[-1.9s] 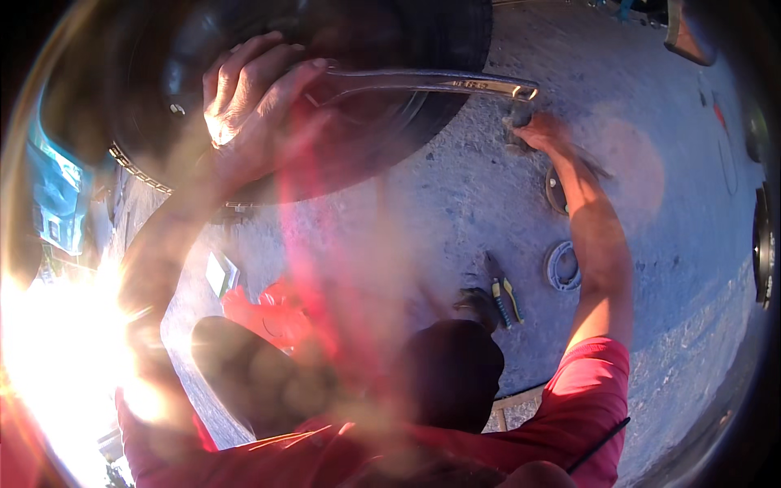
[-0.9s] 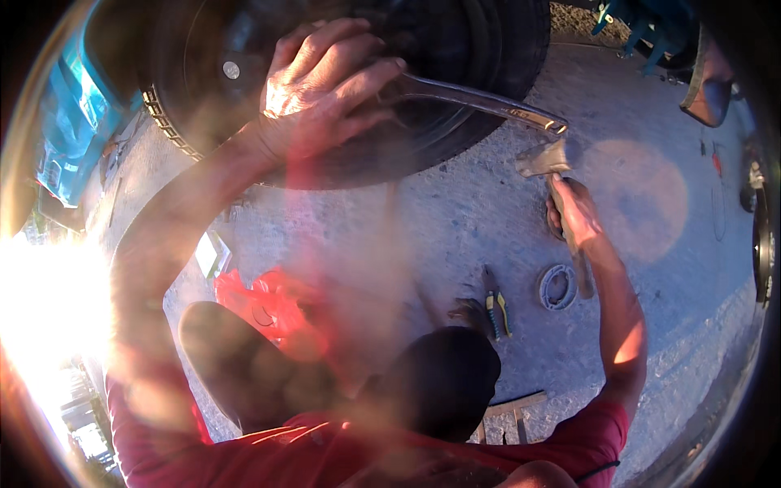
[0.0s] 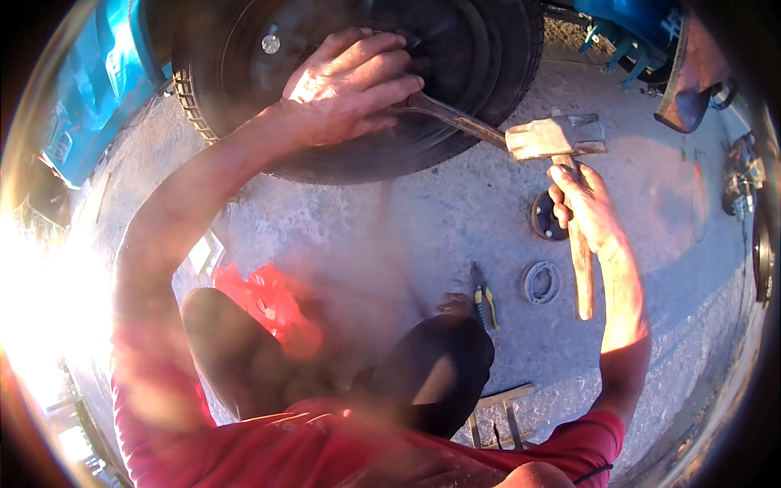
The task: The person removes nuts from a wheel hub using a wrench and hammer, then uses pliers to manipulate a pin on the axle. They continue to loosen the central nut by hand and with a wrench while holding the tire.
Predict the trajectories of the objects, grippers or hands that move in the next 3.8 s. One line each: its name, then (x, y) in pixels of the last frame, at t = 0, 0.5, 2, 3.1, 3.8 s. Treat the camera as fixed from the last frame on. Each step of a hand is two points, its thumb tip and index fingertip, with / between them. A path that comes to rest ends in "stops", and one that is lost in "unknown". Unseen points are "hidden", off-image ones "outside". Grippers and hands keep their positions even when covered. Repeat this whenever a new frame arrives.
large adjustable wrench: (456, 118) (453, 115) (435, 116) (418, 205) (418, 205)
wooden-handled hammer: (570, 183) (536, 225) (427, 235) stops
black wheel with tire: (360, 59) (360, 59) (360, 59) (348, 75) (371, 74)
left hand: (384, 120)/(418, 82) (380, 107)/(410, 74) (311, 110)/(311, 67) (223, 165)/(224, 148) (275, 179)/(282, 160)
right hand: (555, 167)/(554, 173) (529, 216)/(530, 211) (477, 157)/(503, 138) (485, 103)/(501, 88) (508, 64)/(534, 54)

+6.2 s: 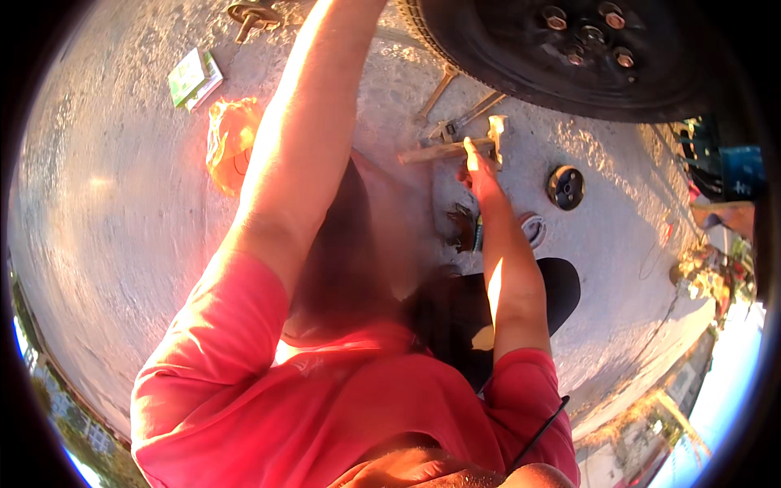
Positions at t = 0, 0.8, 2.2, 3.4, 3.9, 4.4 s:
large adjustable wrench: (471, 115) (471, 115) (549, 163) (596, 85) stops
wooden-handled hammer: (466, 148) (399, 130) (404, 122) stops
right hand: (467, 139)/(464, 159) (398, 141)/(410, 149) (532, 159)/(528, 150) (584, 87)/(591, 95) (587, 80)/(585, 76) (583, 76)/(582, 76)

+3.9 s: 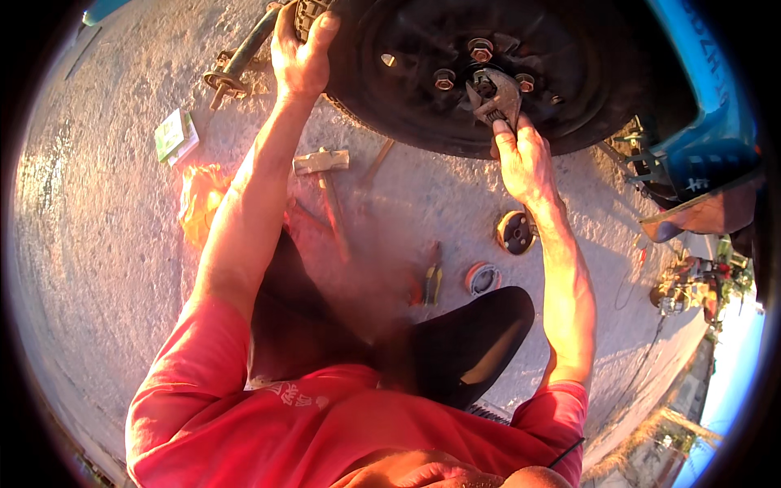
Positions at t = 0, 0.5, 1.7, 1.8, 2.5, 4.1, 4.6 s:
large adjustable wrench: (506, 120) (511, 120) (512, 142) stops
wooden-handled hammer: (327, 188) (327, 188) (328, 183) (335, 185) (639, 305) (430, 264) hidden
black wheel with tire: (482, 66) (485, 67) (478, 70) (486, 74) (480, 73) (471, 68) (466, 66)
left hand: (327, 16)/(311, 7) (325, 17)/(311, 8) (329, 15)/(308, 3) (334, 16)/(309, 4) (331, 18)/(309, 7) (324, 27)/(305, 14) (315, 29)/(302, 13)
right hand: (499, 123)/(502, 119) (492, 120)/(499, 119) (317, 175)/(321, 184) (322, 184)/(327, 195) (618, 294)/(624, 288) (429, 274)/(427, 273) (485, 179)/(517, 174)

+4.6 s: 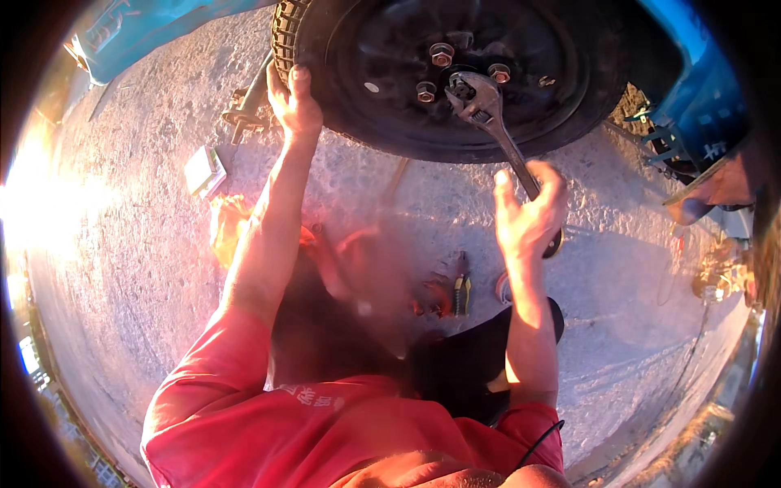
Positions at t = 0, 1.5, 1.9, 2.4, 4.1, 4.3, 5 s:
large adjustable wrench: (504, 140) (503, 212) (492, 217) (482, 222) (558, 144) (548, 140) (550, 145)
wooden-handled hammer: hidden (339, 222) (339, 222) (339, 222) (339, 222) (339, 222) (350, 210)
black wheel with tire: (454, 71) (435, 60) (452, 61) (461, 68) (467, 62) (444, 72) (460, 71)
castellated axle nut: (461, 85) hidden hidden (470, 83) (484, 87) stops
left hand: (303, 63)/(293, 48) (284, 101)/(294, 86) (313, 115)/(319, 103) (321, 70)/(303, 53) (330, 66)/(307, 49) (326, 68)/(309, 51) (335, 68)/(309, 48)
right hand: (492, 181)/(525, 172) (498, 234)/(507, 234) (497, 239)/(508, 236) (486, 244)/(500, 243) (554, 149)/(574, 141) (545, 161)/(560, 146) (349, 190)/(346, 183)

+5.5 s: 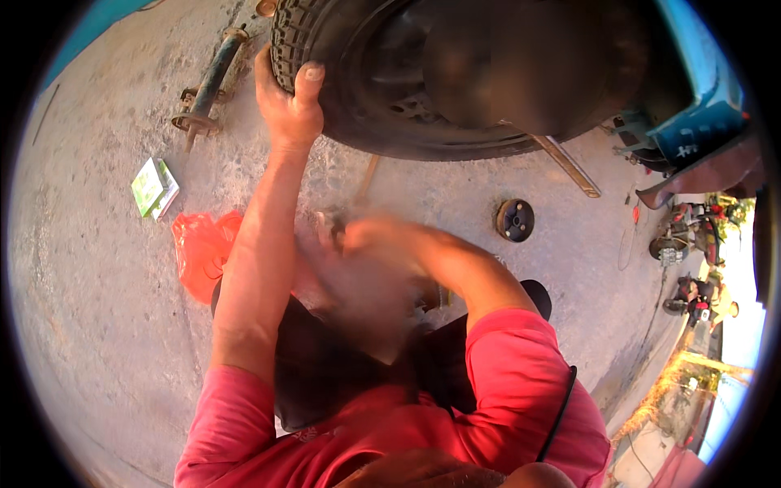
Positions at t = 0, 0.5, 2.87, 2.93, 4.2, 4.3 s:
large adjustable wrench: (547, 145) (547, 145) (547, 145) (547, 145) (489, 198) (491, 197)
wooden-handled hammer: (332, 238) (547, 263) (369, 240) stops
black wheel with tire: (458, 67) (477, 68) (475, 64) (469, 61) (475, 67) (467, 73)
left hand: (319, 63)/(279, 39) (322, 61)/(284, 39) (312, 56)/(279, 38) (309, 58)/(278, 37) (303, 58)/(275, 37) (300, 58)/(270, 40)
right hand: (341, 257)/(347, 257) (532, 253)/(532, 257) (371, 235)/(378, 225) (399, 219)/(408, 198) (496, 226)/(510, 218) (496, 215)/(506, 213)

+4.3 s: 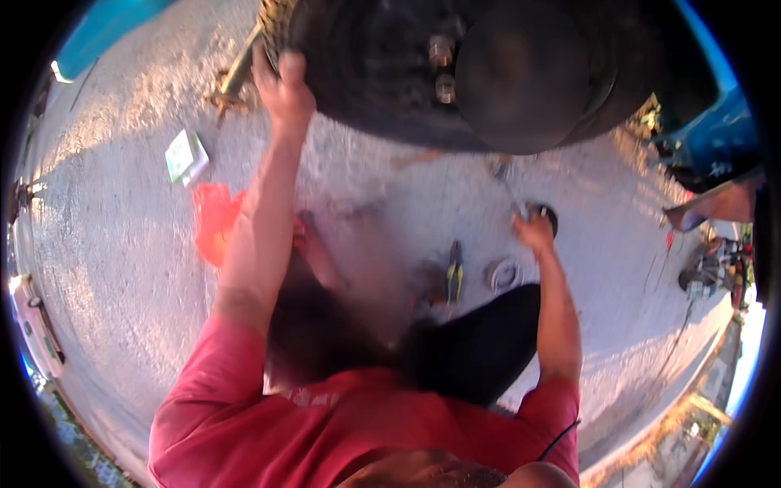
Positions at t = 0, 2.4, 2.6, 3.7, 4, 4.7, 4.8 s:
large adjustable wrench: (515, 198) hidden hidden (516, 214) stops
left hand: (296, 48)/(279, 30) (283, 44)/(276, 12) (277, 48)/(275, 14) (275, 44)/(281, 25) (281, 45)/(282, 27) (284, 45)/(280, 30) (283, 45)/(278, 24)
right hand: (517, 217)/(529, 217) (467, 96)/(467, 93) (468, 96)/(468, 94) (466, 90)/(470, 90) (467, 90)/(470, 89) (466, 91)/(462, 91) (465, 90)/(463, 90)

